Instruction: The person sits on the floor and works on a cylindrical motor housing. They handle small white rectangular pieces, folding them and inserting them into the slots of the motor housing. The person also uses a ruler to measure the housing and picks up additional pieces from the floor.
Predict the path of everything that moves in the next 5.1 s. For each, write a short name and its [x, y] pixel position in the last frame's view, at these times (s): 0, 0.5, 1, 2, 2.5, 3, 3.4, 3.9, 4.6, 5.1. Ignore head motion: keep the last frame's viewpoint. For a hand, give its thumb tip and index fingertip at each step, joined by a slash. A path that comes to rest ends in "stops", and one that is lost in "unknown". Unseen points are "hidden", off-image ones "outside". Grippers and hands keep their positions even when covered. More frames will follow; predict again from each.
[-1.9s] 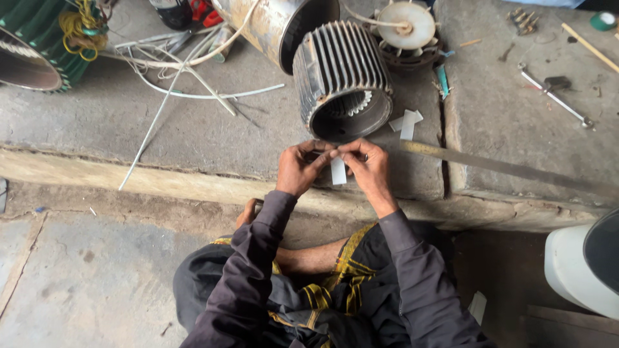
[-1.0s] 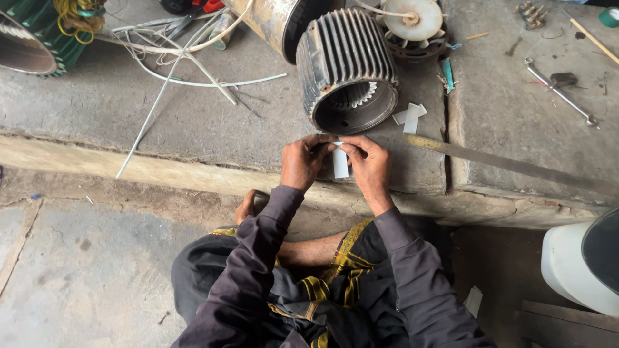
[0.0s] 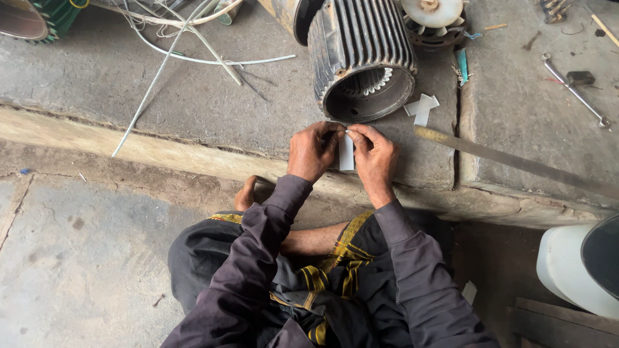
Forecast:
white insulation paper strip: [343, 131] [343, 131] [344, 132] [348, 134] [358, 133] [354, 139] stops
left hand: [340, 133]/[339, 127] [340, 134]/[339, 130] [338, 135]/[338, 129] [340, 135]/[338, 135] [341, 132]/[340, 129] [350, 144]/[346, 140] [350, 143]/[347, 139] [351, 144]/[348, 137] [347, 144]/[344, 136] [344, 141]/[342, 135]
right hand: [350, 130]/[351, 127] [350, 132]/[350, 129] [351, 134]/[352, 129] [357, 131]/[351, 131] [370, 143]/[378, 122] [357, 143]/[357, 139] [356, 146]/[355, 142] [357, 144]/[356, 142] [357, 142]/[356, 134] [361, 137]/[359, 134]

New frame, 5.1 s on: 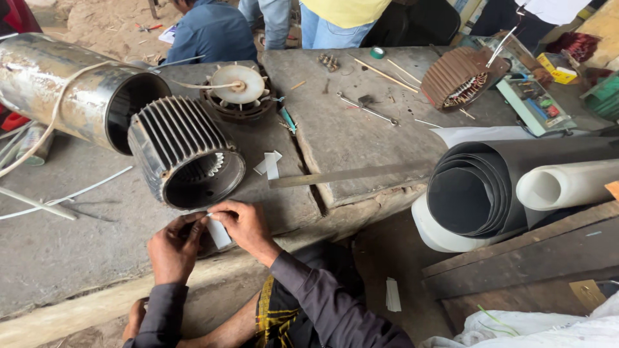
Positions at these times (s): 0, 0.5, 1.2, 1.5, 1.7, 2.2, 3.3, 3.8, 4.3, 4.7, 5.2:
white insulation paper strip: [207, 215] [211, 220] [209, 219] [208, 220] [208, 218] [207, 221] [202, 222] stops
right hand: [214, 213]/[211, 211] [217, 220]/[215, 216] [216, 217]/[214, 212] [214, 219]/[212, 214] [213, 219]/[210, 212] [212, 222]/[211, 217] [210, 226]/[208, 220] [208, 226]/[207, 221] [208, 226]/[209, 221] [206, 221]/[206, 217] [211, 216]/[210, 213]

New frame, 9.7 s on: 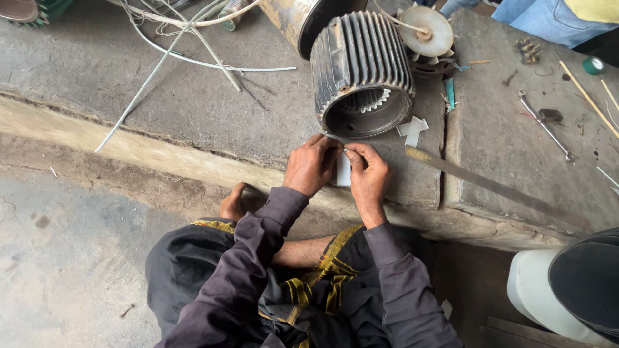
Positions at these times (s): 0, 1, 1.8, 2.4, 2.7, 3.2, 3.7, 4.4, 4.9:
white insulation paper strip: [343, 150] [343, 148] [343, 148] [344, 147] [345, 147] [347, 149] [357, 154] [371, 160] [369, 159]
left hand: [338, 151]/[337, 145] [339, 152]/[337, 146] [338, 149]/[336, 146] [337, 149]/[337, 146] [340, 149]/[337, 144] [340, 152]/[340, 146] [373, 163]/[382, 157] [394, 197]/[389, 162] [389, 200]/[386, 164]
right hand: [348, 150]/[350, 145] [348, 150]/[349, 145] [348, 150]/[346, 148] [350, 149]/[350, 147] [350, 149]/[349, 148] [355, 152]/[353, 150] [414, 162]/[430, 141] [391, 157]/[394, 150] [391, 159]/[395, 151]

